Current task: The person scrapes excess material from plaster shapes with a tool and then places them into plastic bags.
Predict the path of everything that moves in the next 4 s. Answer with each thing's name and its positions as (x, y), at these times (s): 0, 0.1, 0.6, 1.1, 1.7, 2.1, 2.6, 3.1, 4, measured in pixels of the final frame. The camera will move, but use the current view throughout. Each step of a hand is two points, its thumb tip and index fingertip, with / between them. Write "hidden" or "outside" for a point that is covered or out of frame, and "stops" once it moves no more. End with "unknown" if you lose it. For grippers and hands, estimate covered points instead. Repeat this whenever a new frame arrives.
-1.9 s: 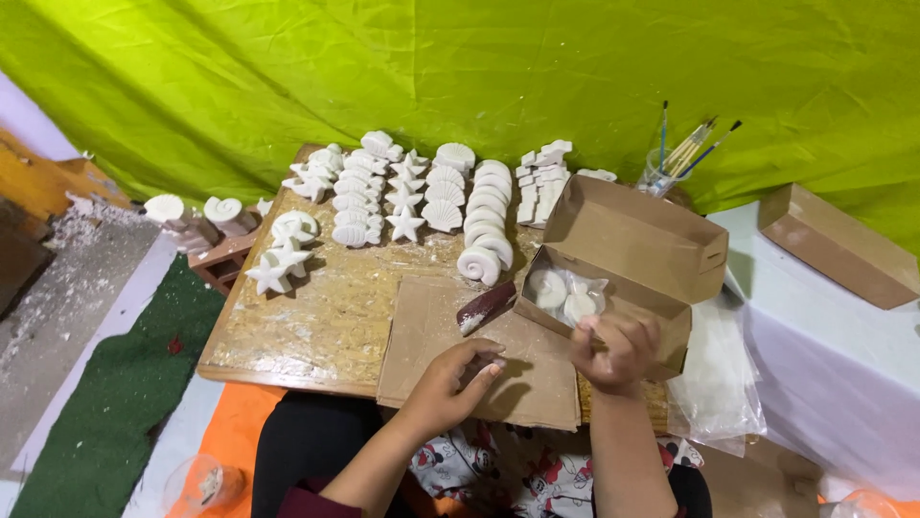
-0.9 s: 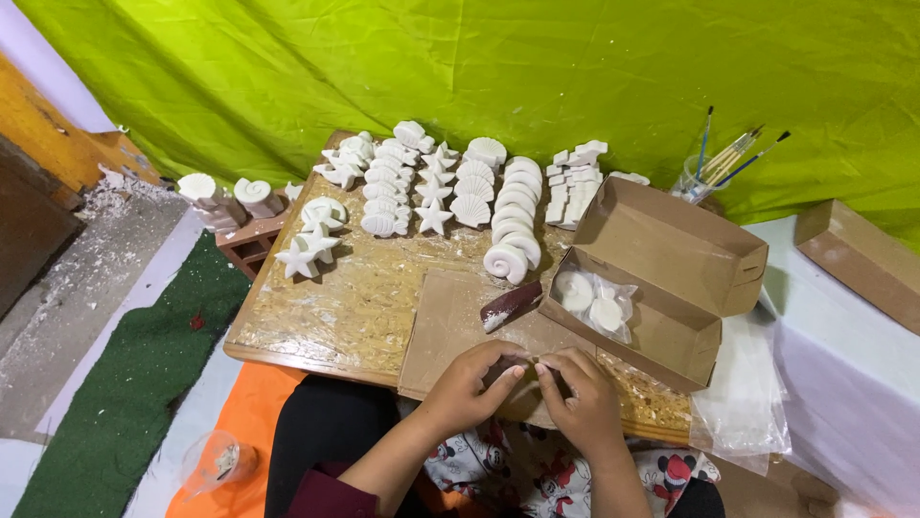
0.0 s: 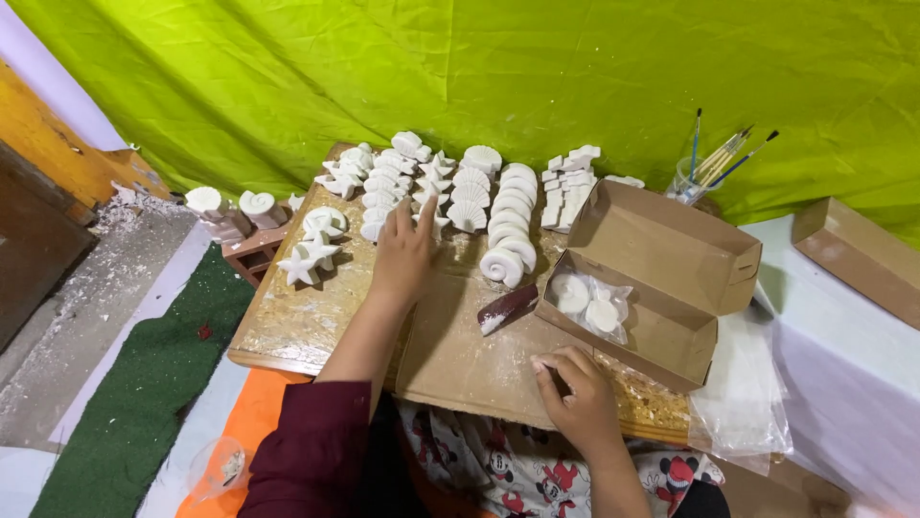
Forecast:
white plaster starfish: (436, 223) (436, 223) (435, 225) (435, 226) (486, 309) (469, 299) (470, 307) (473, 311) (478, 312)
dark red sandpaper scraping tool: (507, 308) (507, 308) (507, 308) (507, 308) (507, 308) (507, 308) (503, 301) (508, 314) (514, 334)
left hand: (451, 246)/(433, 197) (438, 244)/(434, 205) (409, 246)/(439, 213) (420, 243)/(441, 217) (479, 329)/(482, 301) (459, 307)/(468, 285) (449, 307)/(468, 289) (449, 310)/(473, 296) (470, 330)/(479, 300)
right hand: (535, 371)/(532, 363) (534, 372)/(531, 363) (534, 372)/(530, 364) (536, 372)/(532, 362) (536, 370)/(533, 356) (532, 369)/(533, 346) (510, 335)/(497, 302) (495, 344)/(503, 337) (490, 355)/(491, 332)

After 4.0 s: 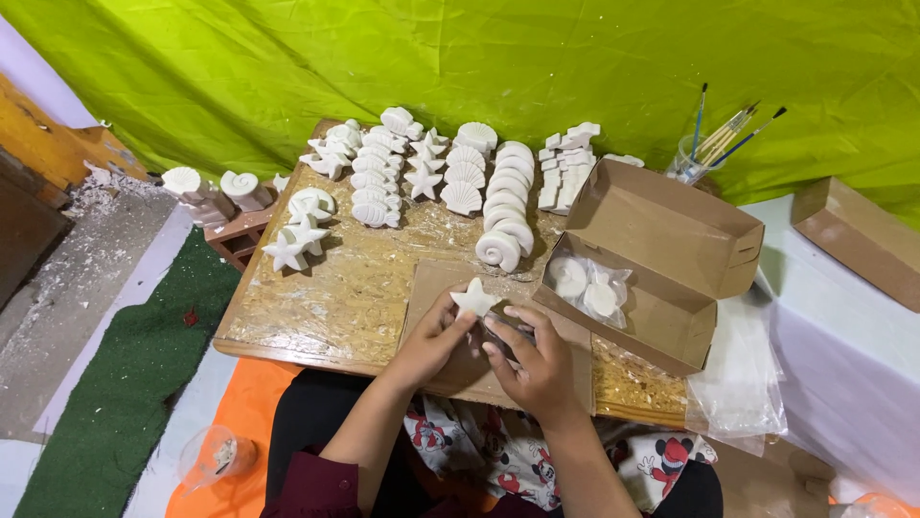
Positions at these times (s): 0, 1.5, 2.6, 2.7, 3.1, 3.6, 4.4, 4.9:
dark red sandpaper scraping tool: (515, 324) (517, 333) (514, 338) (506, 341) (507, 341) (513, 339) (522, 328) (516, 328)
left hand: (467, 317)/(475, 286) (465, 311)/(487, 307) stops
right hand: (488, 343)/(489, 320) (497, 337)/(499, 327) (494, 341)/(494, 334) (487, 348)/(484, 338) (488, 347)/(489, 341) (491, 343)/(492, 336) (509, 330)/(510, 328) (506, 335)/(507, 340)

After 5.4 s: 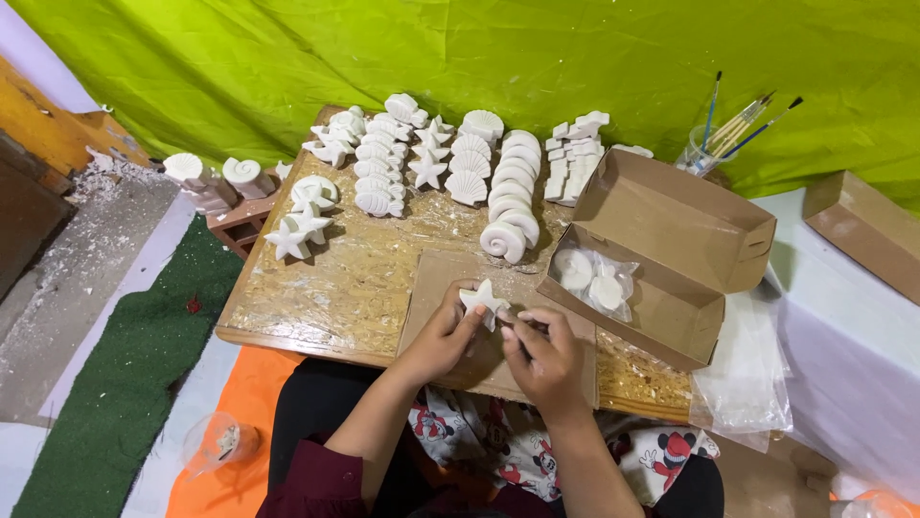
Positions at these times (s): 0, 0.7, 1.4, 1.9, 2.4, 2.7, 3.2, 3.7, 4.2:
white plaster starfish: (484, 304) (486, 305) (482, 301) (484, 298) (488, 300) (483, 296) (475, 291) (458, 286) (467, 293)
left hand: (478, 308)/(485, 292) (479, 312)/(487, 299) (469, 302)/(484, 296) (470, 295)/(483, 291) (478, 300)/(490, 296) (477, 295)/(486, 293) (471, 292)/(478, 282) (458, 284)/(452, 286) (470, 293)/(460, 290)
right hand: (507, 328)/(505, 319) (516, 320)/(519, 321) (520, 321)/(523, 322) (494, 341)/(498, 339) (499, 334)/(500, 328) (504, 338)/(505, 323) (511, 340)/(515, 324) (520, 334)/(527, 307) (497, 340)/(497, 316)

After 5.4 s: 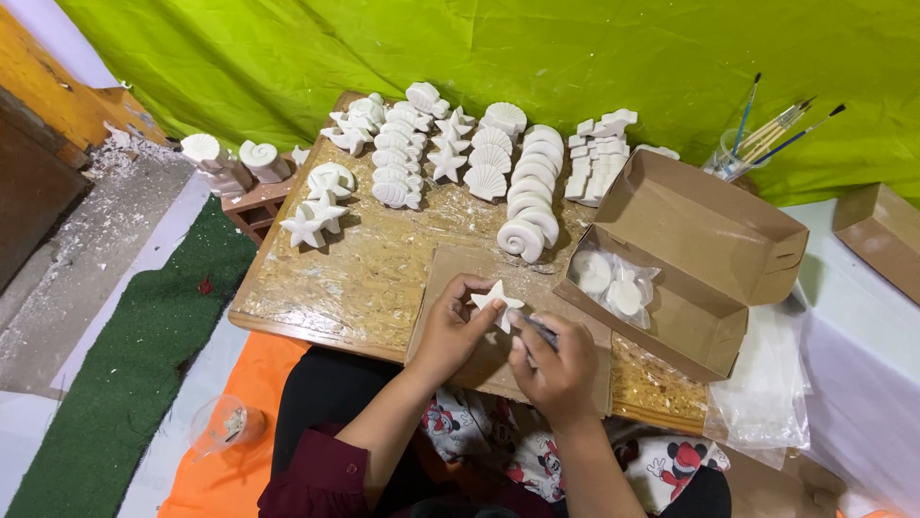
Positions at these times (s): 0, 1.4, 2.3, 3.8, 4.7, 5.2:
left hand: (501, 301)/(493, 283) (497, 301)/(494, 286) (498, 303)/(495, 286) (495, 300)/(495, 285) (497, 303)/(498, 289) (486, 288)/(489, 277)

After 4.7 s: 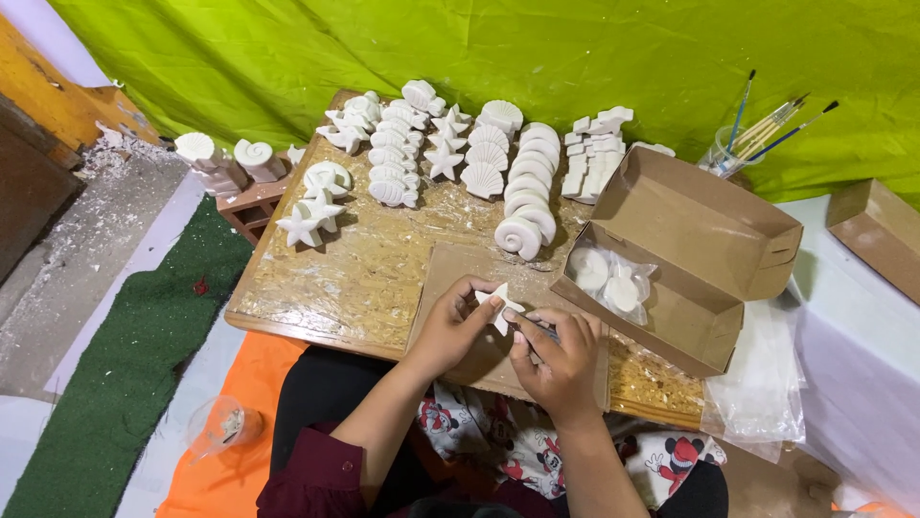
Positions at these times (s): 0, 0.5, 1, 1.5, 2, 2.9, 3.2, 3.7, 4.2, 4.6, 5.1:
left hand: (495, 301)/(496, 287) (484, 286)/(486, 275) (499, 304)/(496, 287) (497, 303)/(494, 286) (498, 303)/(496, 285) (505, 319)/(499, 284) (506, 322)/(493, 285) (511, 339)/(493, 297) stops
right hand: (519, 332)/(511, 320) (511, 343)/(501, 332) (532, 324)/(531, 319) (532, 325)/(529, 316) (531, 324)/(533, 320) (542, 319)/(542, 317) (518, 325)/(515, 317) (529, 325)/(529, 321) (527, 326)/(530, 324) (539, 323)/(536, 321) (529, 326)/(525, 319)

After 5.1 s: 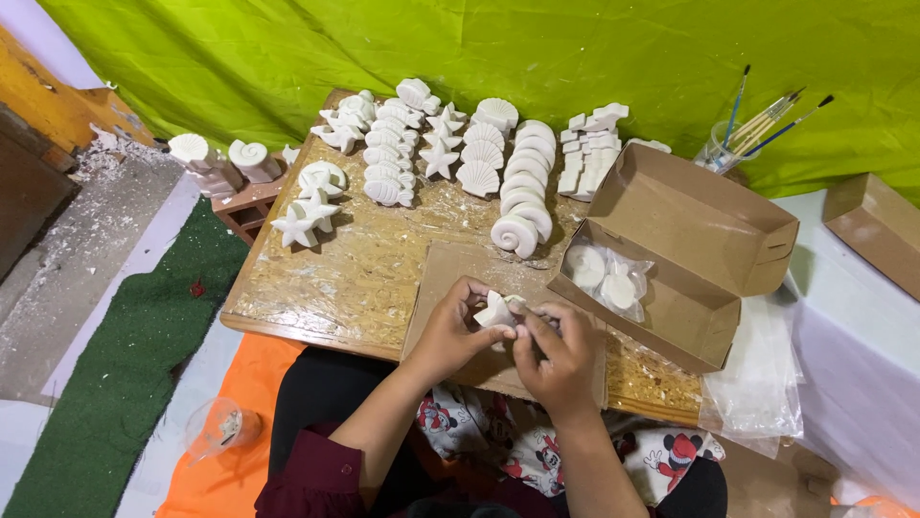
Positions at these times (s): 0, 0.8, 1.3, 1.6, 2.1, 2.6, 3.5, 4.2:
left hand: (509, 332)/(491, 294) (509, 335)/(489, 295) (508, 337)/(490, 295) (504, 329)/(489, 292) (501, 321)/(489, 292) (501, 322)/(492, 291) (498, 309)/(498, 289) (464, 281)/(489, 289)
right hand: (526, 324)/(522, 318) (543, 318)/(539, 319) (541, 324)/(537, 324) (523, 327)/(520, 316) (520, 333)/(518, 325) (528, 331)/(524, 324) (533, 327)/(532, 323) (536, 331)/(535, 328)

